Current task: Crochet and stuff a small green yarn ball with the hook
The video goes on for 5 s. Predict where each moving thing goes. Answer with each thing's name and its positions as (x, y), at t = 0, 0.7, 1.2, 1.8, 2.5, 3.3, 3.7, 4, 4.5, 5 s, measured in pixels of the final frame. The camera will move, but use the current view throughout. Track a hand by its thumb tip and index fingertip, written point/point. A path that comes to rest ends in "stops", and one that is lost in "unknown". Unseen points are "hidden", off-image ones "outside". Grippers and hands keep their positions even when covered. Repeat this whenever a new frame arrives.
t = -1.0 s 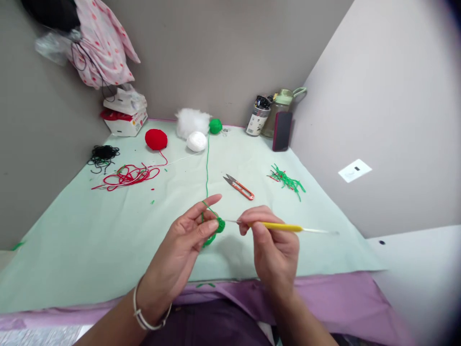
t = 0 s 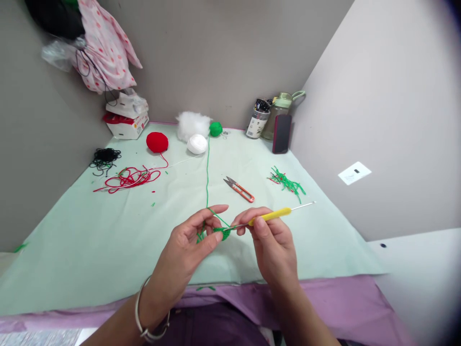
yellow-handled crochet hook: (269, 216) (250, 285) (270, 235) (277, 224) (277, 225) (281, 252) (288, 246) (273, 225) (280, 244) (288, 243)
small green crochet piece: (223, 234) (223, 232) (221, 233) (222, 241) (222, 233) (220, 232) (216, 227) (225, 232) (219, 233) (219, 229)
left hand: (224, 228)/(226, 208) (230, 228)/(225, 204) (227, 225)/(224, 206) (230, 232)/(231, 217) (226, 233)/(228, 215) (225, 234)/(227, 216) (222, 223)/(224, 206) (229, 230)/(230, 209) (222, 230)/(223, 212) (224, 222)/(227, 207)
right hand: (256, 215)/(242, 223) (233, 246)/(217, 240) (242, 229)/(228, 229) (258, 225)/(245, 229) (254, 224)/(242, 229) (249, 242)/(233, 241) (252, 235)/(240, 233) (247, 222)/(236, 223) (251, 237)/(236, 235) (257, 233)/(243, 230)

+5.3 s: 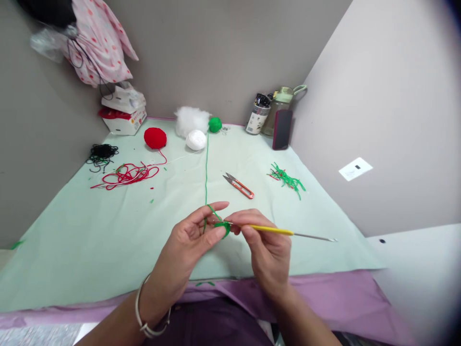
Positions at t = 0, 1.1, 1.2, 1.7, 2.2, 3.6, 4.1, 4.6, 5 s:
yellow-handled crochet hook: (271, 230) (270, 253) (248, 282) (268, 235) (264, 231) (256, 264) (270, 221) (269, 250) (278, 226)
right hand: (239, 226)/(226, 224) (240, 239)/(225, 234) (231, 243)/(217, 238) (236, 228)/(224, 225) (239, 224)/(230, 223) (233, 234)/(218, 229) (244, 218)/(235, 218) (238, 236)/(224, 233) (252, 224)/(237, 227)

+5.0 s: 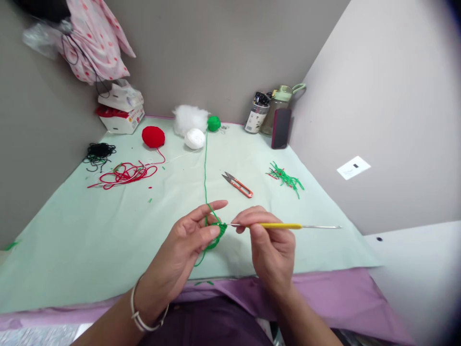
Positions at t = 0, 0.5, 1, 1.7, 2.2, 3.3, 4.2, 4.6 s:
yellow-handled crochet hook: (278, 226) (284, 229) (266, 212) (274, 224) (285, 234) (285, 233) (268, 213) (272, 226)
right hand: (252, 224)/(237, 226) (252, 221)/(239, 219) (253, 213)/(240, 219) (249, 223)/(236, 226) (251, 225)/(238, 222) (254, 226)/(240, 226) (247, 214)/(236, 216) (244, 224)/(230, 228)

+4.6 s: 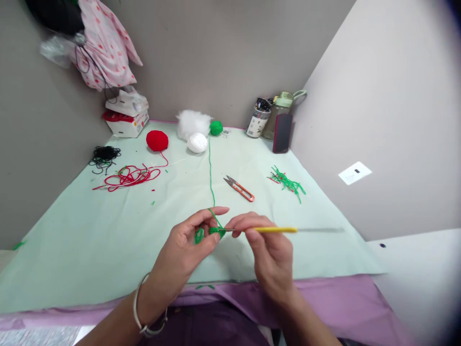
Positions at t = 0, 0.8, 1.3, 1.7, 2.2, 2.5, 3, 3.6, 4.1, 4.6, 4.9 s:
yellow-handled crochet hook: (274, 230) (286, 235) (273, 252) (268, 217) (258, 274) (284, 231) (272, 249) (268, 216) (242, 281) (262, 251) (280, 229)
small green crochet piece: (217, 232) (221, 232) (222, 232) (227, 233) (219, 230) (221, 233) (220, 230) (222, 236) (224, 231) (218, 227) (215, 229)
left hand: (221, 231)/(226, 210) (223, 224)/(226, 204) (225, 222)/(230, 209) (224, 228)/(230, 213) (225, 228)/(222, 202) (224, 225)/(226, 207) (225, 223)/(230, 210) (222, 231)/(227, 211) (227, 229)/(226, 207) (227, 225)/(224, 201) (222, 224)/(226, 210)
right hand: (246, 228)/(232, 232) (259, 230)/(245, 232) (244, 234)/(233, 228) (248, 217)/(237, 219) (236, 242)/(220, 237) (256, 228)/(241, 230) (245, 233)/(231, 228) (254, 219)/(240, 225) (231, 241)/(214, 239) (232, 234)/(220, 226) (252, 225)/(241, 223)

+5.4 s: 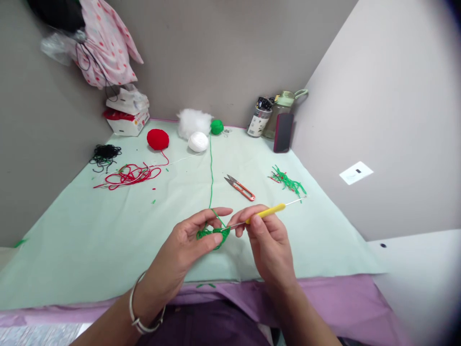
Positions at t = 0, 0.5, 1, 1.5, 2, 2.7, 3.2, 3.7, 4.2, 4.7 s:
yellow-handled crochet hook: (266, 213) (255, 273) (257, 261) (266, 229) (279, 225) (283, 252) (282, 252) (284, 250) (278, 251) (287, 203)
small green crochet piece: (221, 236) (221, 231) (217, 228) (221, 232) (220, 230) (217, 228) (217, 230) (220, 234) (226, 233) (263, 233)
left hand: (225, 231)/(229, 213) (225, 225)/(227, 206) (229, 225)/(226, 203) (228, 229)/(231, 210) (227, 229)/(227, 210) (223, 229)/(222, 219) (223, 229)/(218, 228) (226, 231)/(222, 230) (232, 229)/(229, 211) (203, 193)/(205, 194)
right hand: (252, 215)/(239, 222) (236, 241)/(220, 234) (232, 235)/(218, 228) (239, 223)/(228, 222) (254, 222)/(243, 223) (247, 240)/(236, 234) (247, 239)/(236, 235) (249, 238)/(238, 237) (246, 235)/(233, 229) (288, 200)/(269, 213)

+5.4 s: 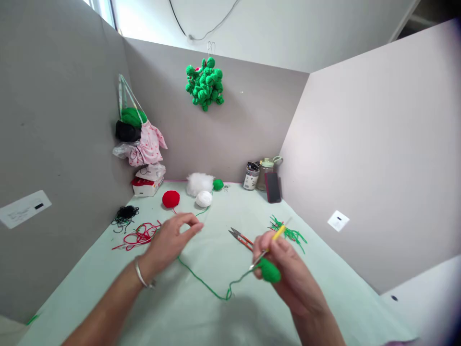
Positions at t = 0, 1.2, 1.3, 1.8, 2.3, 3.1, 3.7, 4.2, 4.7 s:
yellow-handled crochet hook: (274, 238) (280, 321) (279, 317) (265, 263) (266, 269) (253, 335) (253, 319) (265, 269) (271, 267)
small green crochet piece: (269, 271) (241, 302) (240, 304) (223, 281) (231, 287) (223, 278) (224, 276) (231, 281) (224, 279)
left hand: (207, 225)/(195, 234) (242, 302)/(237, 249) (244, 306)/(239, 254) (228, 277)/(226, 250) (237, 281)/(218, 237) (229, 273)/(213, 239) (232, 270)/(225, 244) (234, 277)/(233, 255) (227, 275)/(228, 253)
right hand: (272, 237)/(266, 252) (251, 288)/(239, 287) (252, 287)/(241, 285) (255, 262)/(243, 270) (251, 266)/(240, 273) (235, 292)/(220, 287) (232, 286)/(224, 277) (243, 266)/(236, 267) (251, 266)/(240, 271)

